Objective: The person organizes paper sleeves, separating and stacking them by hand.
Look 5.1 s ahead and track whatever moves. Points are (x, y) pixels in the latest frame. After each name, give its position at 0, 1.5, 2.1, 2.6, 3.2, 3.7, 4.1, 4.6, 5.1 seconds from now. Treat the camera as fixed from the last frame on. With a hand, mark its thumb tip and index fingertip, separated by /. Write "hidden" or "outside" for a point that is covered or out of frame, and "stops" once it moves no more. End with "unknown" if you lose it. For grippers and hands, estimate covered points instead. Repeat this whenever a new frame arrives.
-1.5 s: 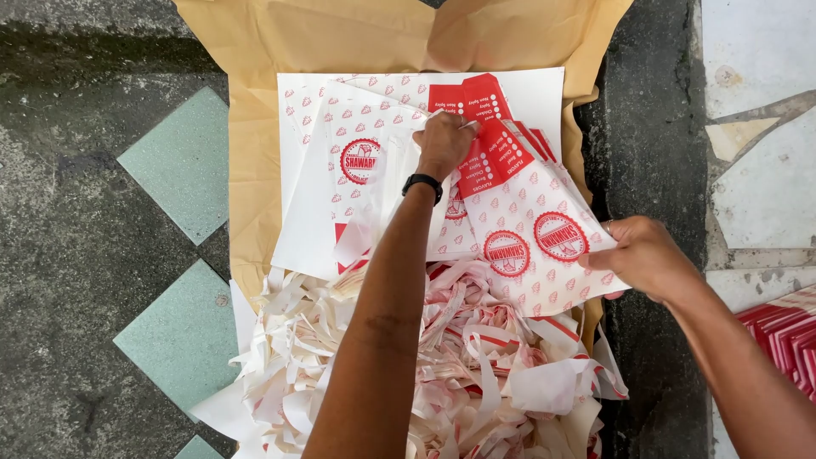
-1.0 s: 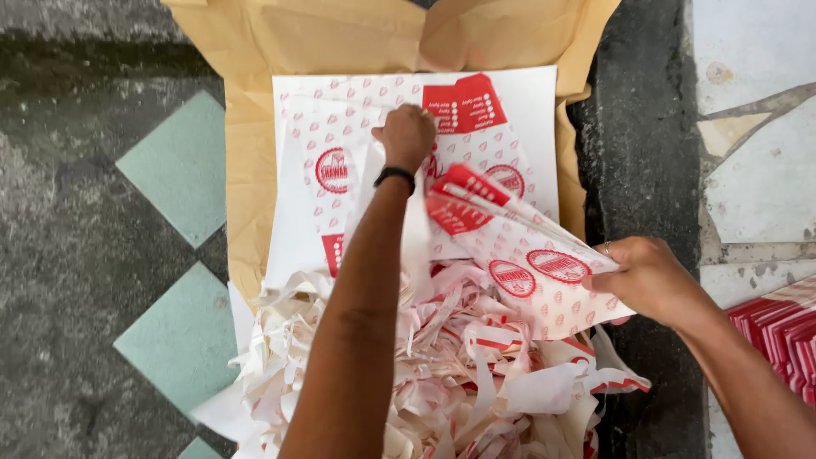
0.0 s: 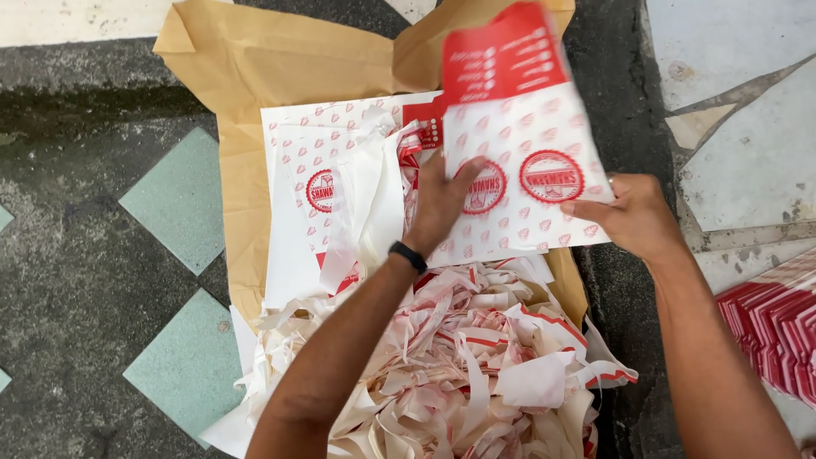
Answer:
stack of red and white paper sleeves: (516, 140) (476, 235) (480, 195) (484, 194) (483, 203) (495, 204) (518, 224) (579, 249) (608, 204)
left hand: (483, 156)/(481, 150) (411, 216)/(398, 208) (429, 212)/(415, 201) (426, 217)/(412, 202) (427, 225)/(417, 219) (426, 213)/(418, 200) (503, 305)/(499, 250) (524, 253)/(518, 257) (576, 189)/(569, 194)
right hand: (567, 209)/(571, 197) (520, 231)/(520, 210) (517, 215)/(532, 204) (518, 206)/(533, 193) (521, 204)/(533, 196) (545, 214)/(557, 199) (556, 238)/(567, 228) (730, 211)/(615, 207) (626, 259)/(622, 248)

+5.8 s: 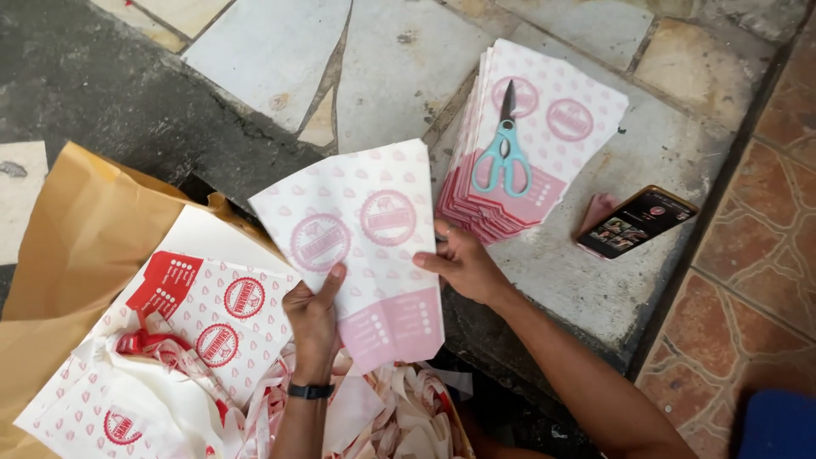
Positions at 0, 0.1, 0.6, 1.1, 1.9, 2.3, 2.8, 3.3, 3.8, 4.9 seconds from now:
stack of red and white paper sleeves: (363, 249) (388, 238) (674, 91) (594, 100) (543, 127) (502, 116) hidden hidden hidden hidden
stack of red and white paper sleeves: (134, 421) (134, 421) (134, 421) (134, 421) (134, 421) (134, 421) (135, 411) (131, 407) (148, 400) (115, 429)
light blue scissors: (505, 143) (505, 143) (502, 132) (446, 113) (514, 136) (492, 146) hidden hidden hidden hidden
left hand: (341, 262)/(338, 263) (368, 247)/(365, 250) (541, 181)/(494, 134) (474, 133)/(433, 124) (536, 189)/(508, 148) (427, 203)/(429, 177) (207, 384)/(139, 411) (148, 361)/(107, 391) (160, 332)/(134, 341) (135, 430)/(118, 425)
right hand: (421, 258)/(422, 227) (437, 245)/(437, 215) (675, 147)/(714, 128) (613, 143)/(632, 125) (572, 148)/(584, 149) (484, 151)/(491, 138) (233, 341)/(227, 320) (192, 349)/(188, 313) (203, 366)/(174, 363) (145, 361)/(154, 345)

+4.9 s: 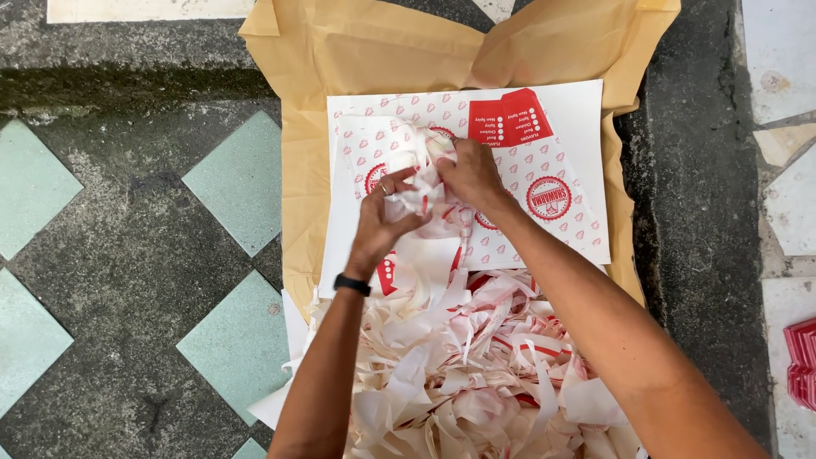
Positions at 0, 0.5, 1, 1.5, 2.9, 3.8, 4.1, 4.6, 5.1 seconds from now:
stack of red and white paper sleeves: (398, 191) (359, 220) (348, 230) (383, 229) (378, 276) (404, 398) (429, 380) (430, 368) (436, 373)
left hand: (432, 216)/(418, 196) (418, 261)/(398, 264) (389, 248)/(402, 278) (380, 256)/(385, 281) (396, 299)/(391, 288) (434, 437)/(419, 391) (450, 435)/(451, 458) (339, 418)/(373, 369) (410, 380)/(411, 360)
right hand: (442, 163)/(450, 156) (423, 253)/(406, 235) (409, 253)/(394, 232) (400, 267)/(394, 255) (436, 302)/(413, 289) (495, 400)/(475, 393) (507, 374)/(497, 370) (512, 368)/(506, 363) (534, 402)/(510, 365)

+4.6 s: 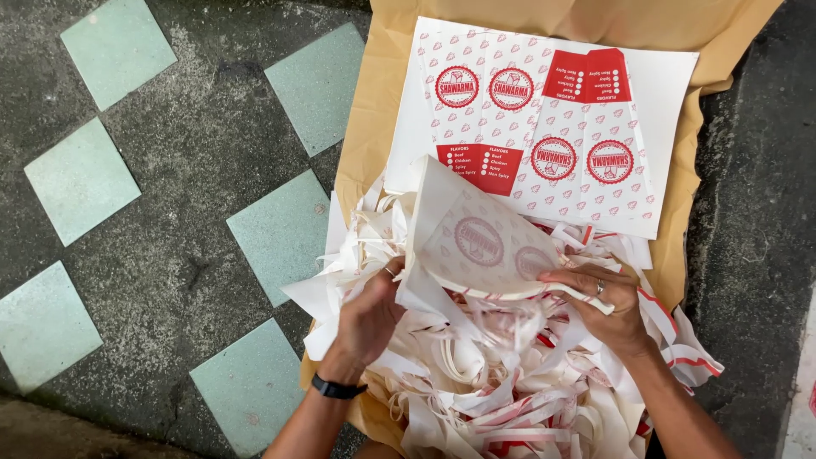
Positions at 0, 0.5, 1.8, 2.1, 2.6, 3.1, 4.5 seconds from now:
stack of red and white paper sleeves: (485, 240) (495, 247) (497, 237) (496, 230) (513, 230) (525, 252) (550, 270)
left hand: (380, 283)/(413, 262) (450, 271)/(452, 259) (464, 299)/(451, 305) (467, 247)/(451, 265) (451, 250)/(438, 279) (470, 236)/(468, 244) (494, 282)/(494, 285)
right hand: (549, 284)/(544, 277) (561, 320)/(548, 280) (515, 261)/(503, 263) (524, 252)/(509, 258) (568, 249)/(565, 228) (588, 282)/(534, 267) (634, 314)/(691, 326)

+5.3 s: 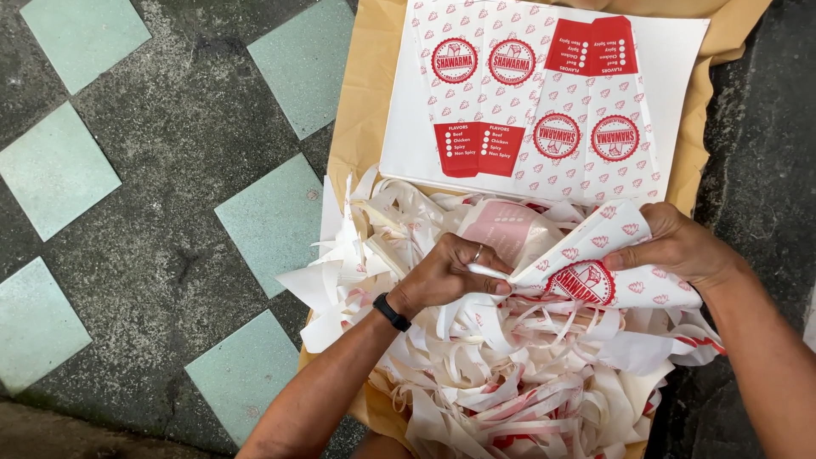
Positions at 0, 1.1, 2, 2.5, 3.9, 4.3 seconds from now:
stack of red and white paper sleeves: (574, 255) (569, 259) (579, 262) (567, 257) (556, 303) (557, 304)
left hand: (508, 291)/(512, 277) (510, 284)/(486, 273) (475, 286)/(476, 280) (427, 264)/(462, 235) (464, 278)/(474, 261) (463, 281)/(471, 264)
right hand: (611, 268)/(592, 245) (604, 290)/(602, 291) (619, 285)/(603, 258) (629, 316)/(613, 289) (577, 401)/(544, 365) (579, 402)/(547, 367)

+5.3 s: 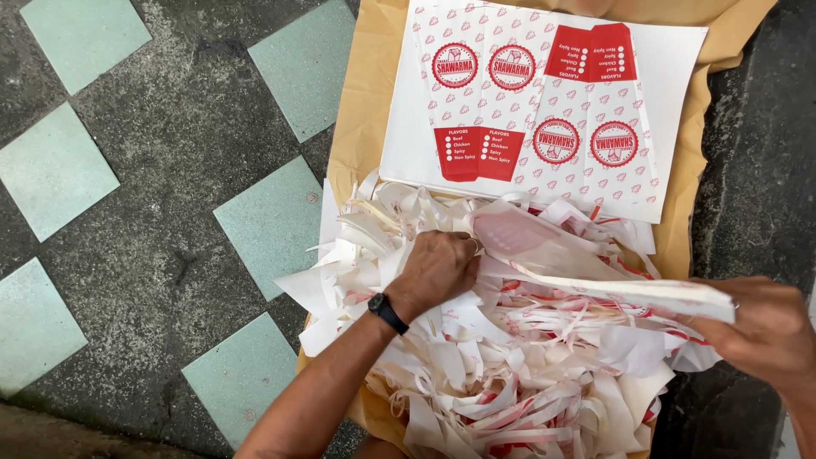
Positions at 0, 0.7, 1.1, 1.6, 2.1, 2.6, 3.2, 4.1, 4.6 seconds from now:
stack of red and white paper sleeves: (593, 274) (594, 273) (631, 274) (662, 247) (645, 251) (629, 248) (561, 282) (672, 286) (675, 295)
left hand: (470, 253)/(457, 268) (483, 239)/(483, 238) (501, 249)/(495, 246) (495, 223)/(494, 238) (472, 236)/(483, 240) (472, 224)/(478, 229) (465, 262)/(439, 271) (557, 240)/(554, 229) (582, 228)/(564, 245)
right hand: (676, 312)/(668, 287) (650, 325)/(713, 339) (694, 292)/(689, 263) (714, 248)/(711, 217) (698, 257)/(700, 233) (685, 262)/(702, 250) (619, 337)/(637, 346) (724, 291)/(740, 262) (677, 309)/(730, 223)

